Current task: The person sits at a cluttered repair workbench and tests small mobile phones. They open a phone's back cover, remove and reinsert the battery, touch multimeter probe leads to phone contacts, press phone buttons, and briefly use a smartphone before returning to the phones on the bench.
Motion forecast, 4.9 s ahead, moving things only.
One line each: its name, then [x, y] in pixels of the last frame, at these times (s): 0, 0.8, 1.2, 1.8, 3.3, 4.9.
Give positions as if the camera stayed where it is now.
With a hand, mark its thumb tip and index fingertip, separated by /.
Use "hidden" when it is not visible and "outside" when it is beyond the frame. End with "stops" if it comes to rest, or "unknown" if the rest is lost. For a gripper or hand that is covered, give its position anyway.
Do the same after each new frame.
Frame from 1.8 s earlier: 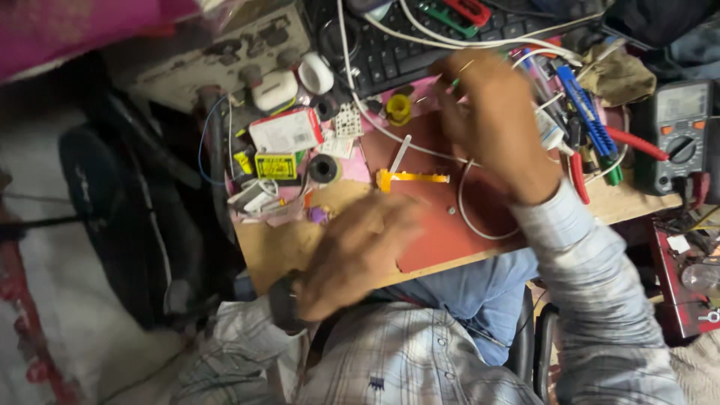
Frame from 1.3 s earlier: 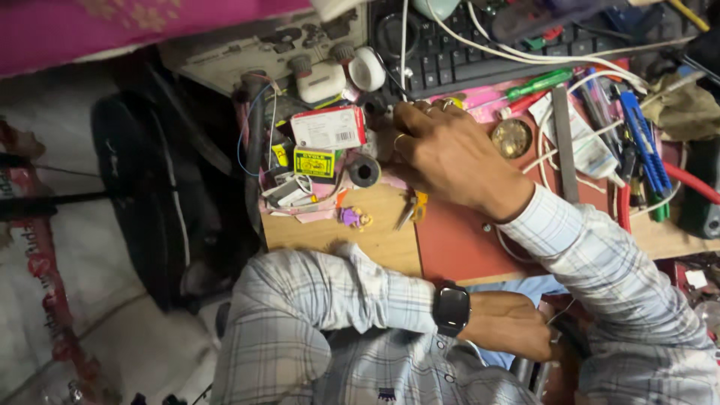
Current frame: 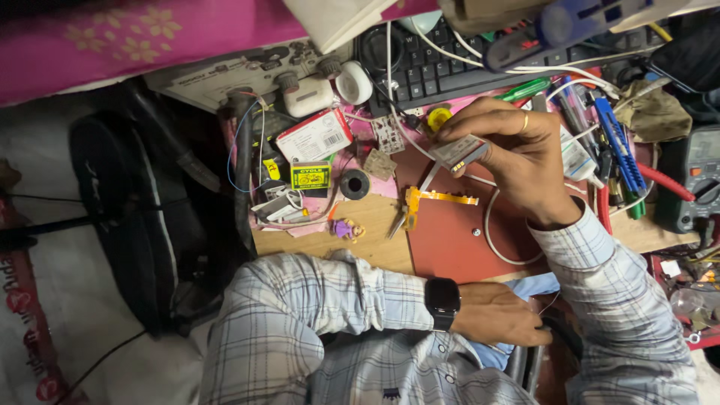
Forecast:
Intex phone battery with white label: [459, 153] [560, 245] [538, 226] [534, 223] [550, 219] hidden
left hand: [519, 332]/[531, 335] [549, 247]/[566, 239] [533, 229]/[537, 220] [526, 228]/[531, 216] [536, 228]/[538, 214] [518, 212]/[539, 189]
right hand: [458, 145]/[450, 134] [594, 266]/[608, 252] outside outside [546, 55]/[546, 43] outside

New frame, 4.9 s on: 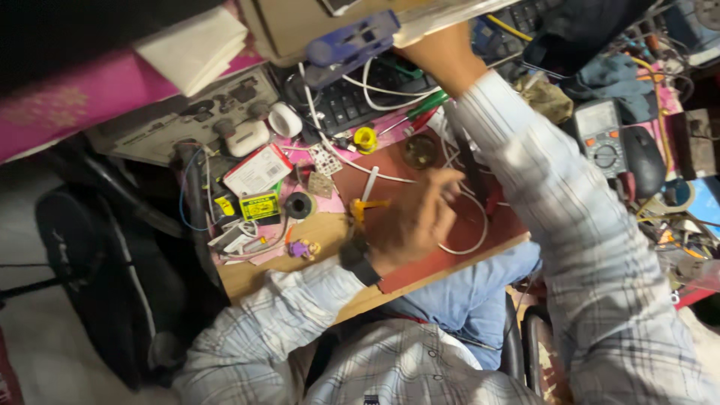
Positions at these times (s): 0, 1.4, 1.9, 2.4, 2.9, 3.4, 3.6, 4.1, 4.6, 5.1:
black keypad phone: hidden [471, 216] [475, 268] [467, 252] [461, 248] [454, 235] [455, 230] [455, 232] [450, 216] [449, 216]
black phone back cover: hidden [476, 217] [482, 268] [474, 252] [468, 248] [463, 237] [463, 232] [463, 232] [456, 216] [456, 215]
left hand: [444, 199]/[452, 174] [479, 263]/[472, 178] [493, 322]/[498, 249] [481, 298]/[478, 244] [481, 289]/[469, 244] [469, 276]/[468, 229] [471, 269]/[469, 224] [466, 254]/[472, 211] [463, 239]/[448, 202] [466, 253]/[445, 194]
right hand: [367, 15]/[390, 18] [473, 264]/[484, 231] [479, 312]/[511, 305] [468, 296]/[505, 282] [464, 291]/[499, 278] [464, 281]/[488, 264] [463, 277]/[492, 254] [459, 269]/[488, 234] [465, 245]/[497, 217] [475, 245]/[515, 234]

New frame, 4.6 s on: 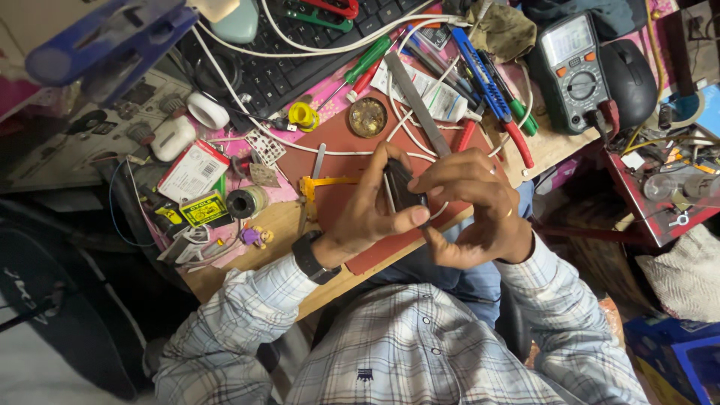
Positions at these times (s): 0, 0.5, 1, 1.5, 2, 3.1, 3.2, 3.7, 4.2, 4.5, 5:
Intex phone battery with white label: hidden hidden [383, 190] [380, 189] hidden [375, 201] [375, 204] [368, 194] [362, 185] [358, 180] [353, 182]
black keypad phone: [403, 191] [401, 190] [371, 154] [370, 158] [369, 170] [381, 167] [383, 173] [411, 189] [412, 119] [399, 112] [399, 112]
black phone back cover: [409, 190] [409, 189] [471, 142] [459, 75] stops
plain black phone battery: hidden hidden [367, 154] [366, 160] [379, 190] hidden hidden [435, 145] stops
left hand: [420, 214]/[406, 171] [426, 228]/[400, 164] [324, 152]/[403, 107] [318, 146]/[400, 108] [331, 188]/[396, 122] [332, 149]/[402, 115] [337, 154]/[403, 117] [337, 150]/[411, 137] [340, 141]/[343, 127] [354, 147]/[349, 130] [350, 149]/[343, 134]
right hand: [421, 221]/[445, 191] [432, 219]/[468, 206] [513, 150]/[540, 117] [410, 197]/[417, 162] [387, 212]/[405, 180] [411, 182]/[426, 145] [412, 186]/[429, 153] [442, 196]/[452, 200] [465, 128]/[472, 98] outside outside

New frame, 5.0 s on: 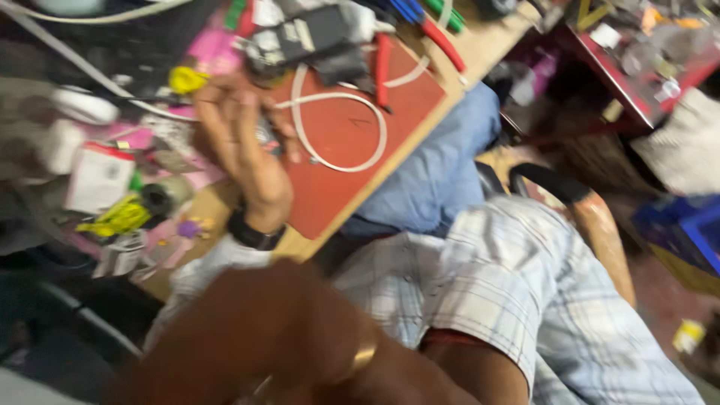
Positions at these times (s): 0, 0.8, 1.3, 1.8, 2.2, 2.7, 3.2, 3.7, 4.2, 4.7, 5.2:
Intex phone battery with white label: [268, 135] [288, 146] [324, 130] [300, 126] [304, 131] [304, 131] [304, 131] [304, 131] [305, 126] [309, 131] [351, 150]
blue-grey cloth: hidden hidden hidden hidden [325, 152] [394, 81] [245, 101] [182, 34] [185, 62] stops
red multimeter probe with lead: hidden hidden hidden hidden hidden hidden hidden hidden hidden [419, 166] [360, 232]
left hand: [245, 97]/[235, 82] [268, 101]/[297, 110] [337, 128]/[331, 112] [334, 137]/[347, 107] [332, 168]/[378, 136] [333, 187]/[376, 133] [232, 105]/[239, 88] [268, 100]/[213, 48] [319, 135]/[304, 101] [321, 134]/[305, 118] [343, 154]/[340, 141]
right hand: outside [492, 140]/[559, 65] [533, 35]/[563, 14] outside [340, 177]/[352, 87] [420, 98]/[403, 79] [496, 107]/[518, 83] [507, 97]/[505, 89] [484, 67]/[481, 68] [471, 154]/[461, 155] [539, 145]/[545, 170]

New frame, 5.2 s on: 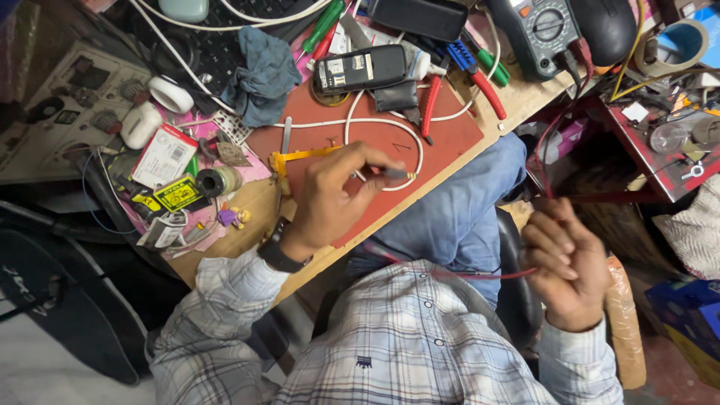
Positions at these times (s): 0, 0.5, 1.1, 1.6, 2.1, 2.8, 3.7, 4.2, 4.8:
Intex phone battery with white label: [396, 174] [387, 149] [405, 162] [417, 198] [451, 233] [563, 290] [443, 250] [388, 232] [453, 249]
red multimeter probe with lead: [385, 254] [395, 245] [392, 248] [405, 251] [446, 266] hidden [485, 284] [342, 186] [358, 217]
black multimeter probe with lead: hidden hidden hidden hidden hidden hidden [512, 288] [505, 275] [498, 262]
left hand: [386, 177]/[387, 165] [379, 157]/[384, 140] [381, 168]/[393, 147] [400, 205]/[407, 188] [442, 239]/[448, 227] [540, 303]/[550, 270] [452, 331]/[460, 316] [377, 230]/[384, 216] [390, 265]/[397, 230]
right hand: [567, 200]/[571, 223] [511, 184]/[489, 179] [467, 222]/[485, 216] [512, 220]/[504, 218] [644, 202]/[619, 190] [515, 249]/[523, 230] [503, 296]/[474, 249] [472, 322]/[453, 340] [456, 252]/[467, 247]

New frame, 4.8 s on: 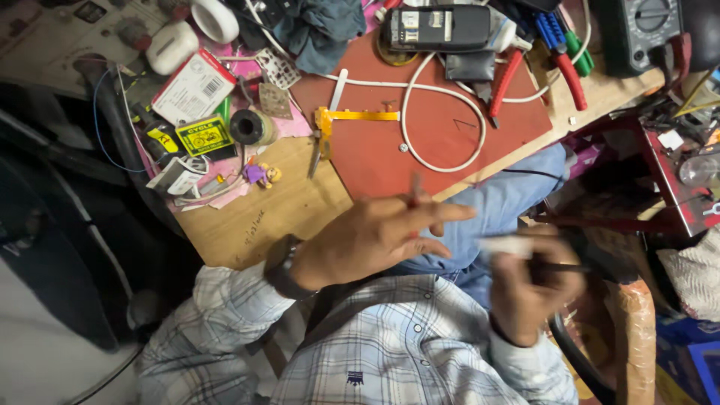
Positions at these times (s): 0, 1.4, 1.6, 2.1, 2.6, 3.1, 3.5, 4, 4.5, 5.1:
Intex phone battery with white label: [506, 246] [458, 157] [457, 160] [452, 157] stops
red multimeter probe with lead: [416, 194] [401, 179] [407, 186] stops
black multimeter probe with lead: [557, 268] [519, 153] [523, 155] [524, 158] [565, 233] [514, 211] [509, 214] stops
left hand: [443, 253]/[465, 213] [426, 179]/[441, 148] [428, 187]/[445, 155] [436, 189]/[448, 157] [436, 183]/[446, 157] [435, 183]/[446, 158] [435, 182]/[446, 162] [432, 180]/[446, 159] [432, 184]/[445, 161] [437, 188]/[447, 164]
right hand: [508, 250]/[521, 247] [444, 159]/[451, 144] [444, 160]/[451, 146] [453, 164]/[457, 147] [598, 260]/[525, 183] [475, 189]/[490, 175] [474, 192]/[485, 174] [475, 189]/[476, 167] stops

